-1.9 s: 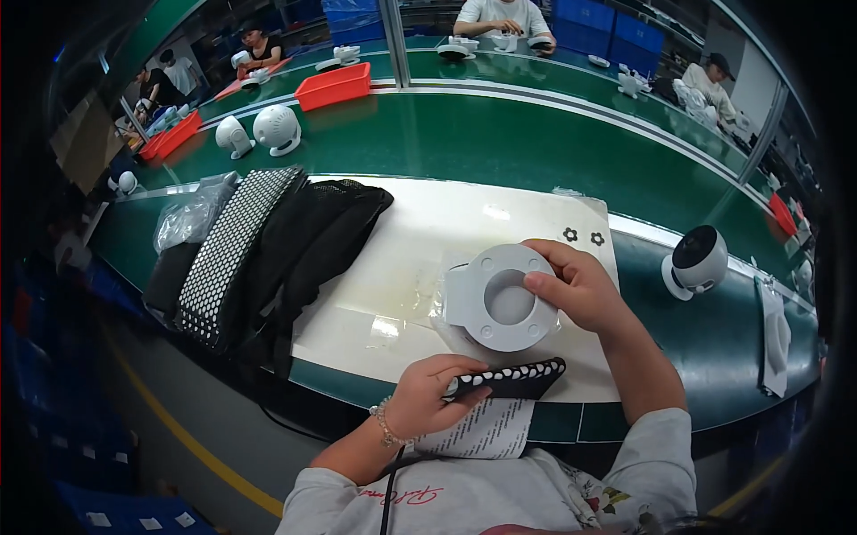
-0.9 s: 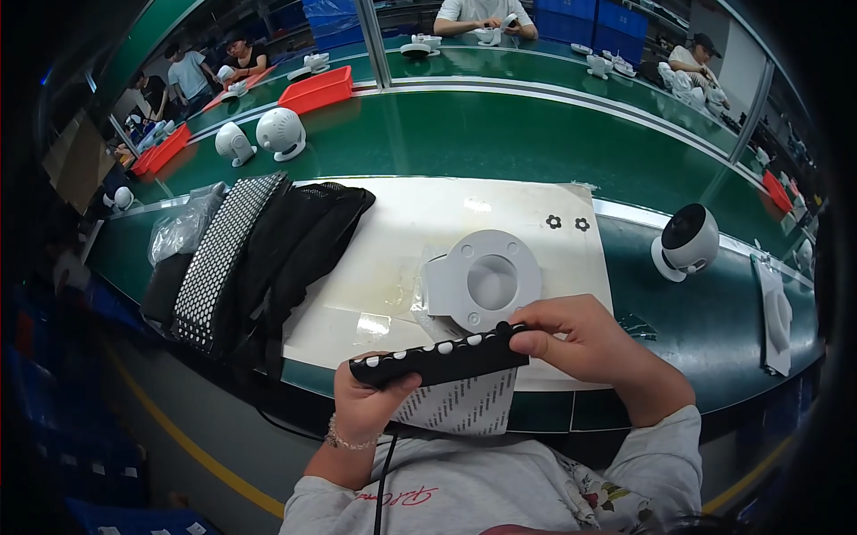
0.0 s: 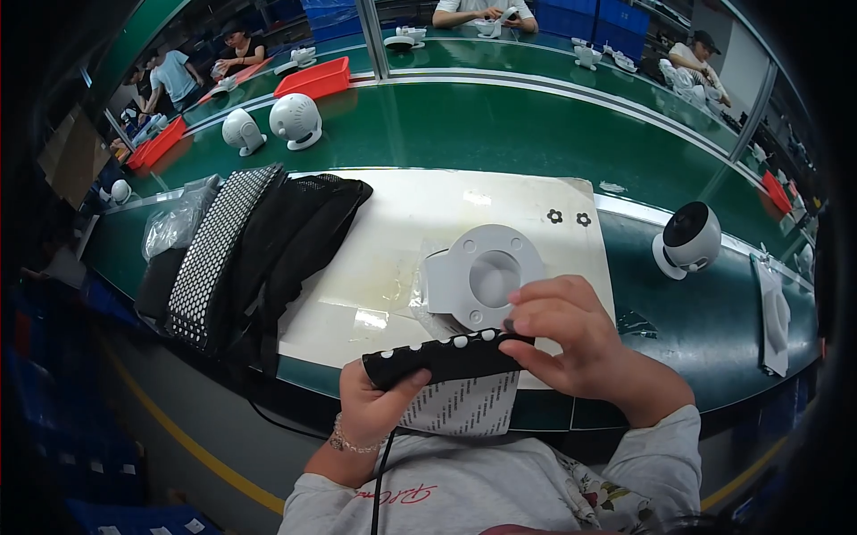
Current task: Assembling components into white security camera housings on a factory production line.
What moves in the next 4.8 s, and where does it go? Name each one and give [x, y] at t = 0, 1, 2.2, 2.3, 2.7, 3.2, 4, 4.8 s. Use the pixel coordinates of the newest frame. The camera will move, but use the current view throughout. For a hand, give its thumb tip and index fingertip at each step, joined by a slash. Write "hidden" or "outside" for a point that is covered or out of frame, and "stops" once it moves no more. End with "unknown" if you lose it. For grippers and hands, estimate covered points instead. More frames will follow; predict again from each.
black adhesive pad sheet: [449, 365] [486, 367] [487, 369] [487, 369] [485, 371] [476, 373] [466, 381] [479, 371]
white security camera housing: [483, 278] [483, 282] [455, 289] [454, 289] [445, 293] [457, 289] [468, 288] [483, 286]
left hand: [424, 370]/[424, 356] [463, 370]/[454, 353] [460, 378]/[461, 360] [463, 375]/[460, 360] [462, 378]/[461, 361] [456, 374]/[462, 357] [462, 372]/[452, 358] [457, 373]/[448, 363]
right hand: [515, 342]/[523, 329] [534, 245]/[543, 173] [489, 265]/[477, 207] [486, 261]/[483, 199] [499, 271]/[474, 231] [495, 329]/[497, 325] [486, 371]/[482, 351] [537, 341]/[537, 325]

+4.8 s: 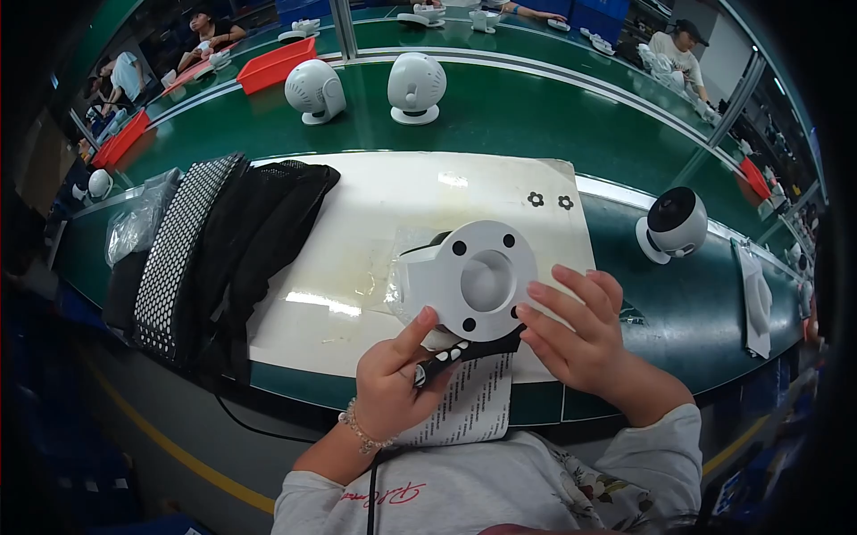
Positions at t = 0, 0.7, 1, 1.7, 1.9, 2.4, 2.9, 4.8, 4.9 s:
black adhesive pad sheet: [467, 366] [463, 369] [459, 370] [458, 369] [452, 359] [447, 370] [434, 381] [471, 368] [472, 368]
white security camera housing: [473, 281] [593, 122] [606, 128] [639, 139] stops
white security camera housing: [416, 87] [416, 87] [416, 87] [496, 95] [489, 145] [461, 276] stops
left hand: [444, 370]/[434, 360] [438, 375]/[432, 364] [434, 388]/[431, 367] [430, 382]/[431, 365] [422, 372]/[416, 369] [421, 382]/[408, 384] [420, 384]/[411, 382] [448, 379]/[434, 369] [448, 380]/[435, 369]
right hand: [529, 335]/[530, 318] [580, 159]/[579, 150] [588, 163]/[581, 159] [485, 126]/[494, 117] [526, 116]/[521, 129] [491, 313]/[501, 267] [472, 382]/[477, 372] [507, 243]/[493, 171] [509, 248]/[492, 180]

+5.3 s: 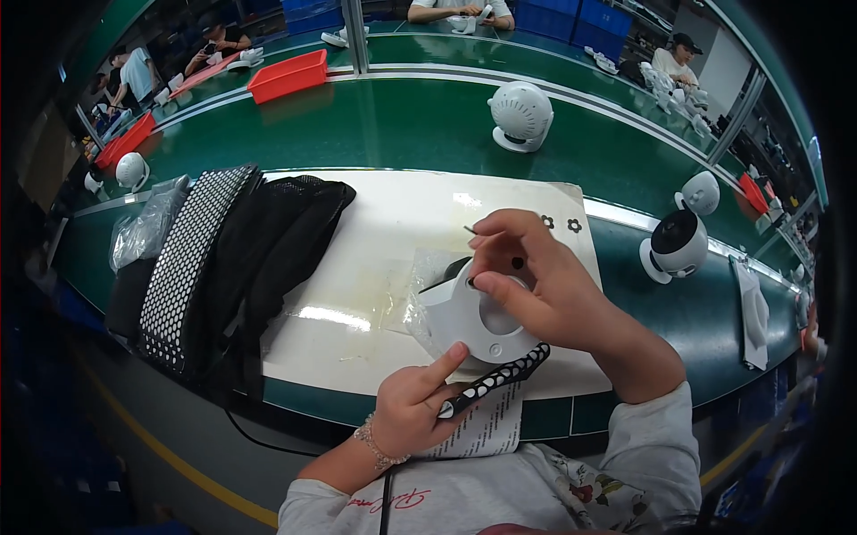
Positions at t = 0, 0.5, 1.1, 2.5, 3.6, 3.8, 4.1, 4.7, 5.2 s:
black adhesive pad sheet: [491, 388] [484, 394] [480, 397] [486, 387] [467, 391] [463, 389] [461, 383] [453, 376] [452, 371]
white security camera housing: [479, 310] [473, 307] [487, 304] [474, 310] [560, 139] stops
white security camera housing: [520, 115] [520, 115] [520, 115] [520, 115] [520, 115] [520, 115] [689, 144] [707, 175] [786, 214]
left hand: [468, 398]/[459, 388] [465, 400]/[464, 385] [464, 395]/[462, 383] [464, 388]/[455, 376] [429, 396]/[424, 352] [425, 393]/[421, 346] [431, 389]/[414, 341] [423, 381]/[413, 343] [427, 378]/[412, 349]
right hand: [491, 285]/[482, 226] [507, 319]/[478, 288] [512, 370]/[515, 354] [551, 338]/[550, 303] [584, 170]/[597, 164] [588, 163]/[604, 156] [594, 169]/[613, 165] [628, 177]/[638, 183] [676, 168]/[661, 156]

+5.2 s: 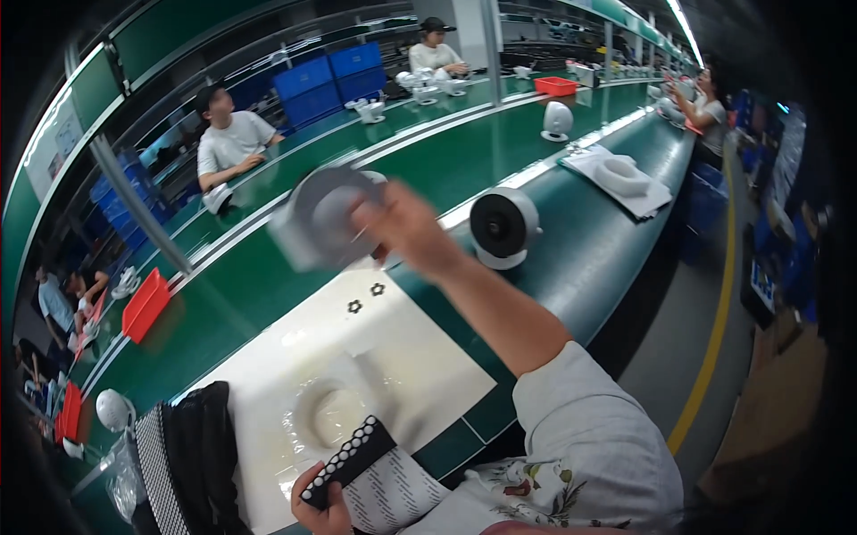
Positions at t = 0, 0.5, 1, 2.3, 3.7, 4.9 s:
black adhesive pad sheet: [355, 464] [348, 482] [323, 460] [327, 471] [381, 458] [382, 462]
white security camera housing: [328, 218] [307, 409] [315, 396] [315, 396] [308, 419] [321, 412]
left hand: [337, 479]/[317, 466] [320, 497]/[304, 484] [308, 481]/[288, 464] [328, 486]/[314, 476] [377, 476]/[360, 472] [373, 475]/[361, 461]
right hand: [367, 205]/[361, 201] [306, 389]/[311, 385] [360, 440]/[326, 411] [356, 437]/[320, 426] [330, 405]/[267, 400] [364, 429]/[364, 425]

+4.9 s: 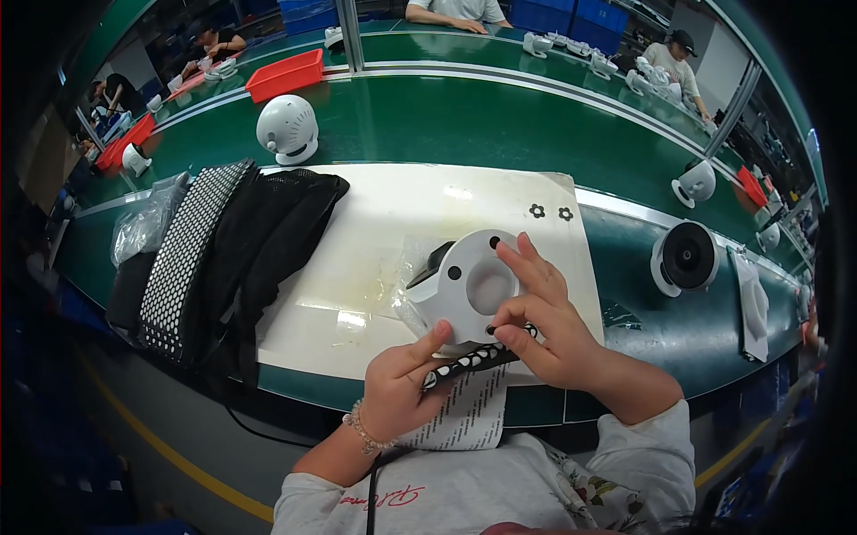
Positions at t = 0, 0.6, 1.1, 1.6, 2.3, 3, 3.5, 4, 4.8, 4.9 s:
black adhesive pad sheet: [469, 373] [466, 372] [466, 372] [472, 366] [445, 371] [417, 357] [417, 355] [428, 386] [438, 374] [435, 371]
white security camera housing: [471, 288] [474, 287] [474, 284] [471, 287] [503, 214] [604, 137] stops
white security camera housing: [287, 128] [287, 128] [287, 128] [287, 128] [287, 128] [287, 128] [420, 102] [449, 270] [471, 280] [471, 280]
left hand: [445, 378]/[451, 359] [450, 377]/[452, 358] [446, 377]/[446, 363] [445, 372]/[441, 339] [416, 383]/[407, 372] [392, 372]/[379, 331] [394, 371]/[387, 344] [400, 390]/[392, 374] [424, 380]/[415, 365] [425, 376]/[418, 363]
right hand: [502, 334]/[503, 330] [500, 352]/[504, 330] [492, 373]/[497, 365] [529, 308]/[535, 298] [557, 201]/[545, 193] [469, 158]/[467, 156] [426, 152]/[435, 130] [498, 218]/[488, 217] [486, 364]/[480, 357] [487, 368]/[484, 366]

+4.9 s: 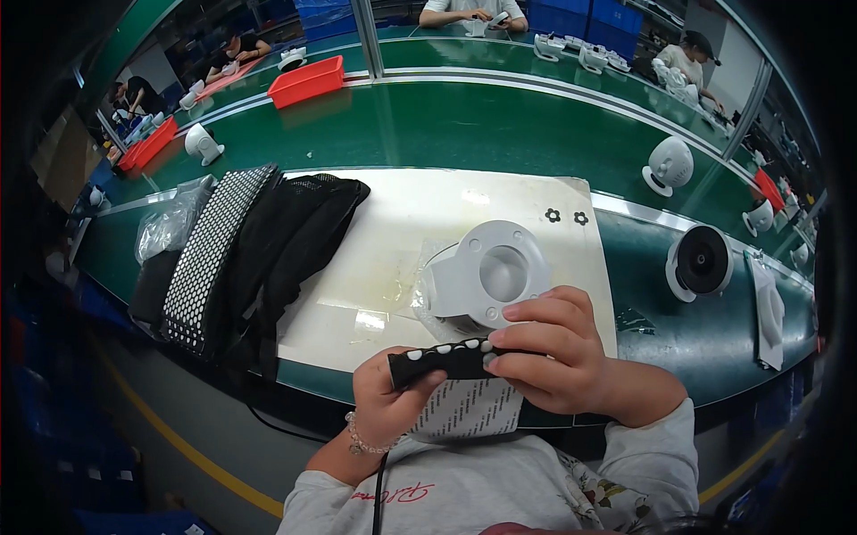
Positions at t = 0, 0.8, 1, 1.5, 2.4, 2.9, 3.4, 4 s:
black adhesive pad sheet: [453, 368] [474, 364] [490, 368] [493, 366] [486, 371] [483, 379] [486, 372] [476, 375]
white security camera housing: [489, 277] [489, 277] [489, 277] [490, 288] [473, 291] [479, 291] [487, 290] [487, 288]
left hand: [443, 374]/[436, 360] [466, 383]/[458, 371] [470, 375]/[447, 370] [468, 380]/[439, 381] [472, 377]/[451, 379] [471, 377]/[453, 375] [468, 379]/[448, 379] [469, 375]/[456, 370]
right hand: [503, 365]/[500, 361] [485, 416]/[479, 409] [526, 279]/[543, 237] [535, 268]/[529, 227] [510, 317]/[498, 261] [487, 353]/[498, 270] [511, 339]/[516, 334] [489, 378]/[490, 347]

